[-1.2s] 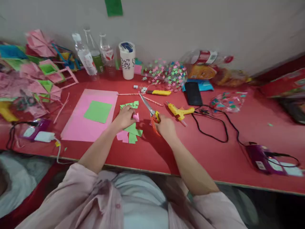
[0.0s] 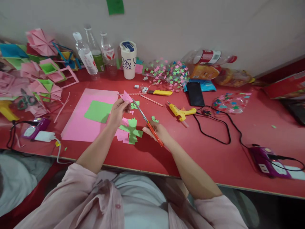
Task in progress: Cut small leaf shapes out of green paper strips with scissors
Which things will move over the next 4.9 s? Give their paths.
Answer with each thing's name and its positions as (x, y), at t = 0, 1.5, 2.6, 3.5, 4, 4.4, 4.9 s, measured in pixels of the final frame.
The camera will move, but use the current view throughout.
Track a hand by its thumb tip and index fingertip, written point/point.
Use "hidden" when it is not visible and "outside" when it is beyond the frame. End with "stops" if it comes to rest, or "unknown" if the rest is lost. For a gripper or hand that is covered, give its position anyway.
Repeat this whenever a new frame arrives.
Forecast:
small pink paper piece: (127, 97) (129, 99) (129, 100) (130, 102) stops

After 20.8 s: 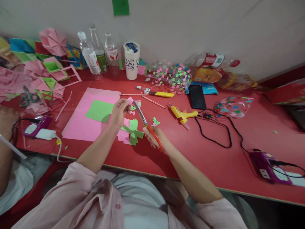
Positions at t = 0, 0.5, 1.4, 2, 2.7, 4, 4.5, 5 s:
left hand: (129, 101)/(128, 105) (129, 101)/(129, 103) (131, 102)/(131, 107) (131, 103)/(130, 107) (129, 102)/(129, 106) (135, 105)/(132, 109) stops

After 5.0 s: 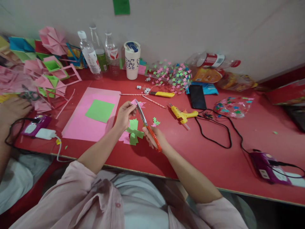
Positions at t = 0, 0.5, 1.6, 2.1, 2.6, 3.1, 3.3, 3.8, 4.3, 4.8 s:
left hand: (136, 105)/(133, 109) (131, 104)/(129, 106) (129, 103)/(129, 106) (130, 103)/(129, 106) (130, 103)/(129, 106) (131, 104)/(130, 107) (130, 104)/(129, 107) (129, 103)/(129, 105) (131, 103)/(131, 106) (132, 104)/(132, 108)

